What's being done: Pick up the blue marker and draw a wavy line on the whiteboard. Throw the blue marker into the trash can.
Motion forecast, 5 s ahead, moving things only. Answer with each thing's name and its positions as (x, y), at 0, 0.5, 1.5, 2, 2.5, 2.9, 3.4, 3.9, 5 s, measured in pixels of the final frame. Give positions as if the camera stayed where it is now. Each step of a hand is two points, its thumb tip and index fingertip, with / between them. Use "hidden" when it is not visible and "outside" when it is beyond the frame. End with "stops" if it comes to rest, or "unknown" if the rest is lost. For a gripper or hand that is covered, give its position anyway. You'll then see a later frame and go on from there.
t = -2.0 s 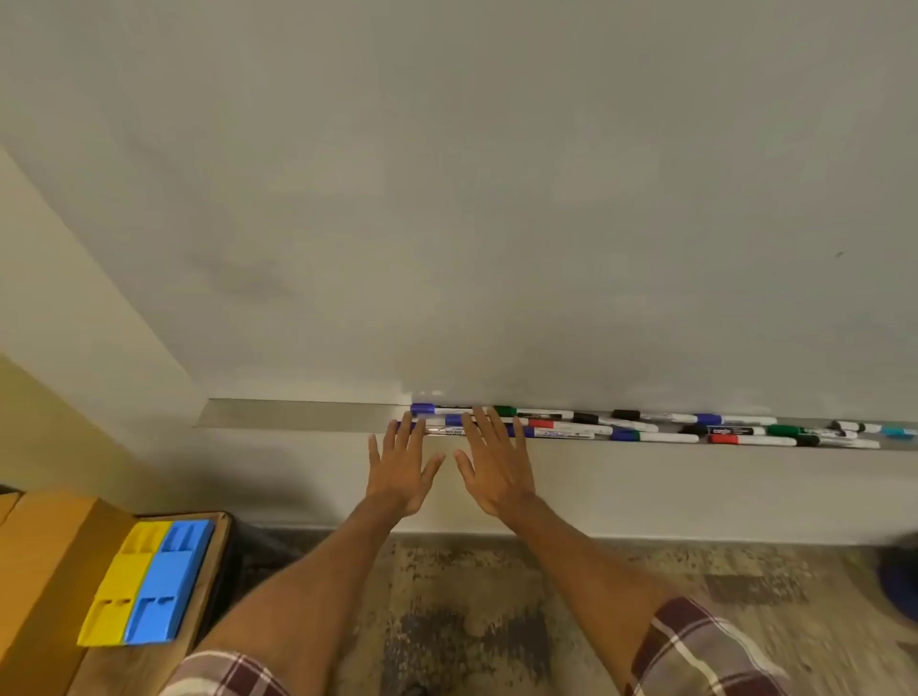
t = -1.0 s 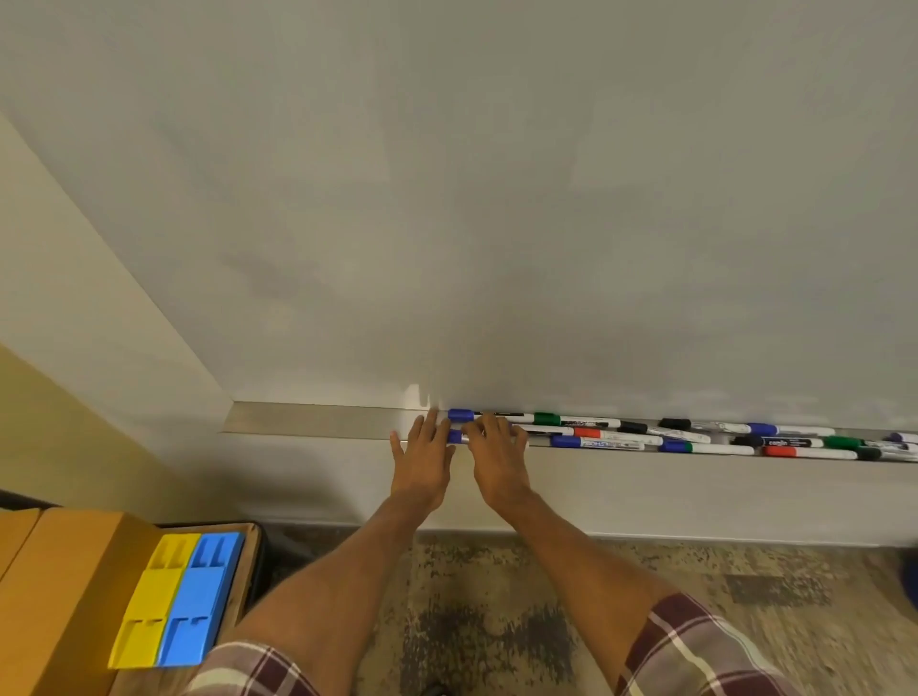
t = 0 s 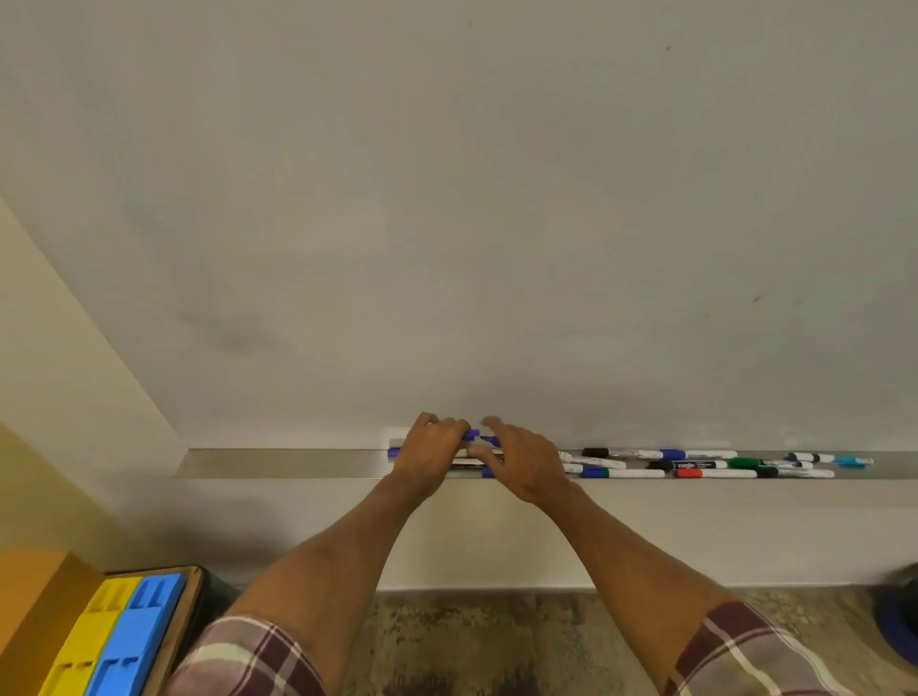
blue marker with white barrel: (499, 443) (568, 321) outside outside outside (830, 91) (808, 116) (725, 214) (659, 376)
left hand: (463, 437)/(466, 426) (541, 313)/(531, 278) outside outside outside outside outside (661, 217)/(659, 170) (619, 366)/(627, 347)
right hand: (472, 442)/(483, 419) (575, 323)/(568, 303) outside outside outside (871, 39)/(863, 25) (805, 103)/(839, 51) (716, 250)/(720, 218) (655, 377)/(642, 362)

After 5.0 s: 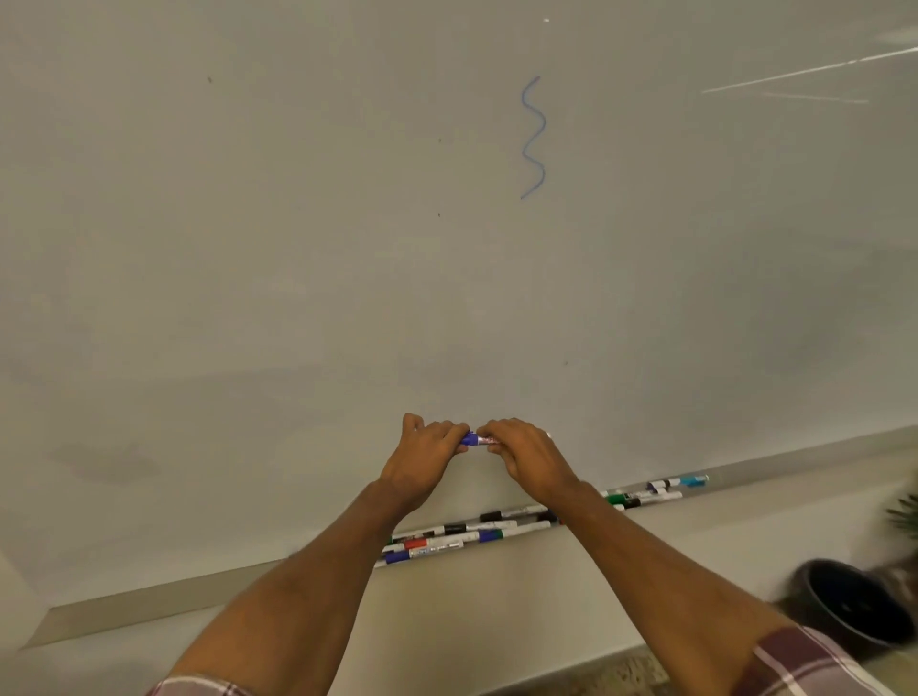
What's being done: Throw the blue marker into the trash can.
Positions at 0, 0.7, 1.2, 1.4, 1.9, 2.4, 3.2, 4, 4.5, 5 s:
blue marker with white barrel: (498, 441) (582, 517) (696, 494) (728, 500) (764, 485) (760, 492) stops
left hand: (463, 438)/(470, 421) (558, 519)/(561, 499) (682, 502)/(664, 468) (719, 502)/(699, 469) (751, 495)/(736, 468) (740, 503)/(725, 476) (698, 524)/(680, 481) (628, 526)/(611, 493) (534, 536)/(508, 505) (412, 562)/(391, 529)
right hand: (490, 442)/(480, 431) (574, 524)/(568, 515) (698, 498)/(692, 488) (736, 500)/(725, 491) (774, 484)/(759, 476) (780, 487)/(759, 474) (733, 503)/(724, 482) (645, 509)/(642, 508) (533, 531)/(537, 541) (417, 559)/(426, 531)

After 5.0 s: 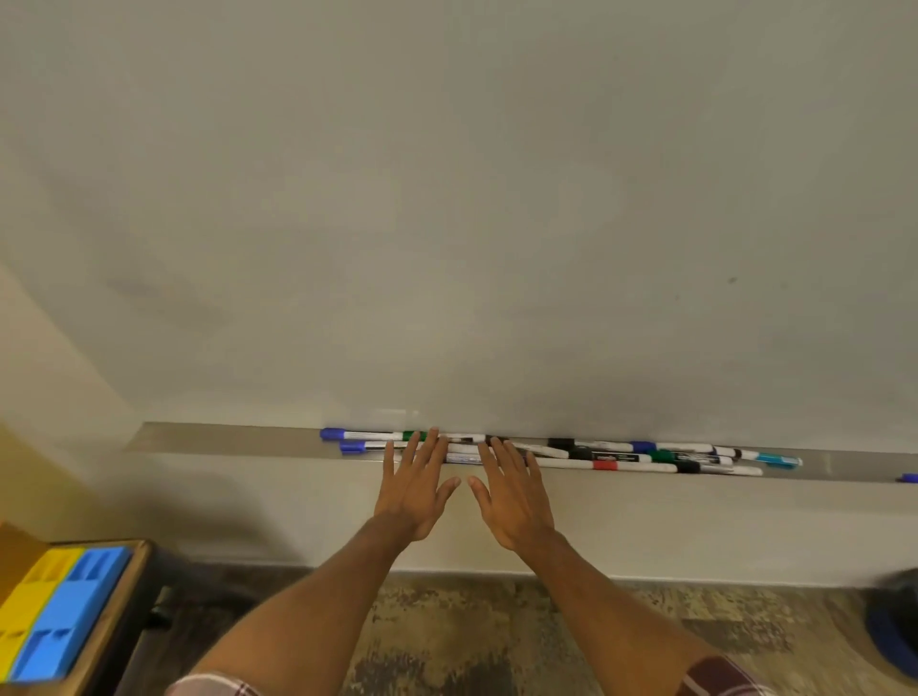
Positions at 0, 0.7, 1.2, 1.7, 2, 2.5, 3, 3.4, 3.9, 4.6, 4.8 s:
blue marker with black label: (379, 448) (379, 448) (383, 451) (397, 451) (416, 444) (447, 438) (467, 429) (502, 409) (537, 224) outside outside
left hand: (460, 475)/(444, 428) (355, 458)/(338, 423) (348, 465)/(339, 431) (348, 461)/(357, 442) (365, 450)/(373, 439) (395, 442)/(402, 432) (425, 442)/(427, 427) (443, 405)/(435, 400) (514, 225)/(502, 164) outside outside
right hand: (467, 470)/(481, 438) (371, 475)/(371, 439) (372, 468)/(366, 438) (380, 466)/(375, 446) (387, 446)/(381, 437) (421, 449)/(413, 435) (429, 436)/(435, 428) (458, 408)/(467, 382) (538, 221)/(547, 175) outside outside

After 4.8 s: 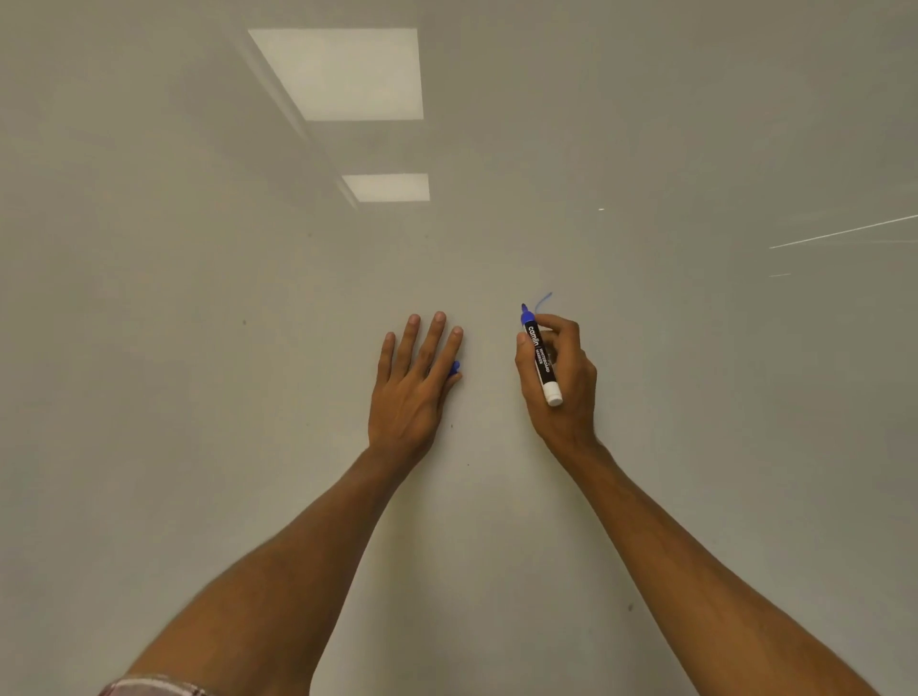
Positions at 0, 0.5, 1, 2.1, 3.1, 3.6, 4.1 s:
blue marker with black label: (541, 357) (543, 385) (542, 446) (494, 501) (530, 573) (619, 638) (808, 684)
left hand: (453, 371)/(449, 327) (456, 372)/(450, 327) (455, 368)/(450, 327) (432, 507)/(432, 461) (449, 627)/(461, 574) (535, 691)/(551, 643) outside
right hand: (524, 336)/(536, 319) (529, 361)/(532, 353) (532, 425)/(534, 421) (473, 521)/(472, 501) (487, 600)/(481, 586) (577, 663)/(574, 647) outside

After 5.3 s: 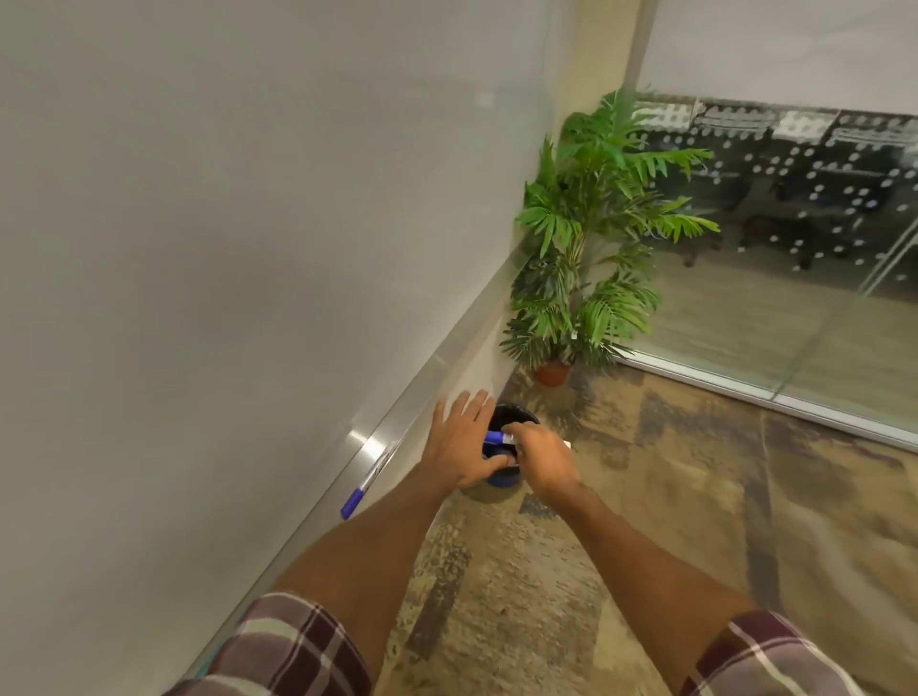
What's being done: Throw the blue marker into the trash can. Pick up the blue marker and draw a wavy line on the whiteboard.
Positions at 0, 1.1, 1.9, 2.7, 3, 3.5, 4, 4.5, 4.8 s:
blue marker with black label: (522, 441) (526, 428) (505, 464) (505, 464) hidden hidden hidden hidden hidden
left hand: (514, 454)/(491, 393) (518, 389)/(501, 363) (517, 405)/(503, 383) (520, 369)/(502, 334) (499, 373)/(469, 336) (432, 413)/(382, 389) (341, 589)/(255, 609) outside unknown
right hand: (516, 456)/(504, 440) (532, 378)/(521, 372) (536, 384)/(525, 379) (514, 358)/(507, 340) (492, 359)/(490, 334) (445, 395)/(426, 370) (372, 557)/(314, 527) outside outside

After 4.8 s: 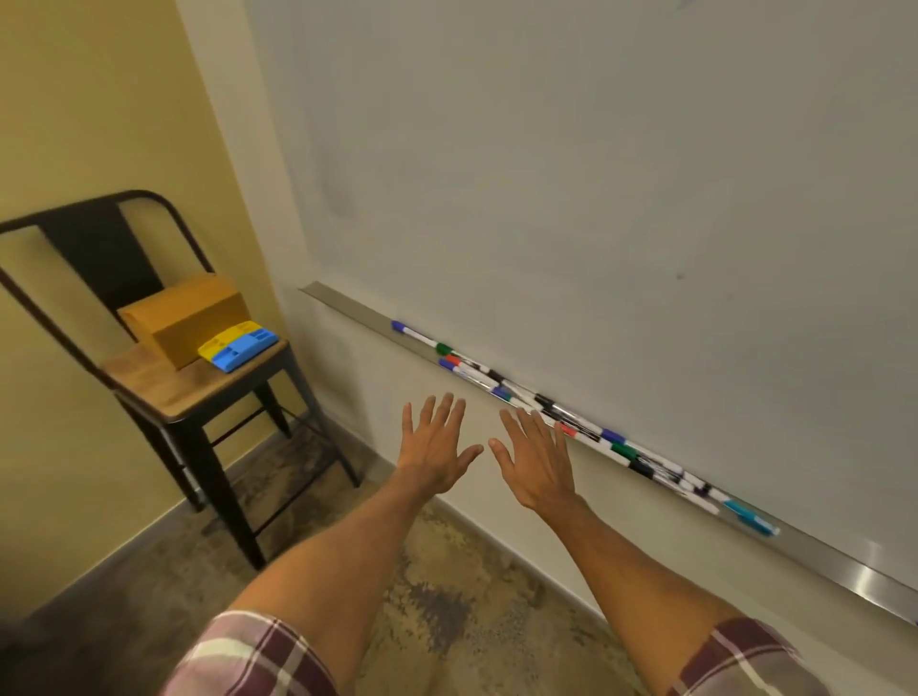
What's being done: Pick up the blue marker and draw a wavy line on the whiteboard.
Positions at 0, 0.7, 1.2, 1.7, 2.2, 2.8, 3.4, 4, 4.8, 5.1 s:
blue marker with black label: (415, 336) (415, 336) (415, 336) (410, 344) (409, 349) (431, 346) (482, 367) (567, 244) outside outside
left hand: (482, 439)/(461, 394) (409, 358)/(392, 333) (392, 346)/(380, 326) (384, 339)/(380, 321) (375, 338)/(376, 319) (395, 322)/(405, 322) (431, 347)/(442, 335) (509, 212)/(527, 194) outside outside
right hand: (493, 438)/(505, 407) (412, 360)/(422, 342) (394, 344)/(403, 332) (390, 340)/(397, 328) (393, 339)/(398, 325) (406, 337)/(406, 325) (451, 340)/(464, 319) (542, 222)/(548, 205) outside outside

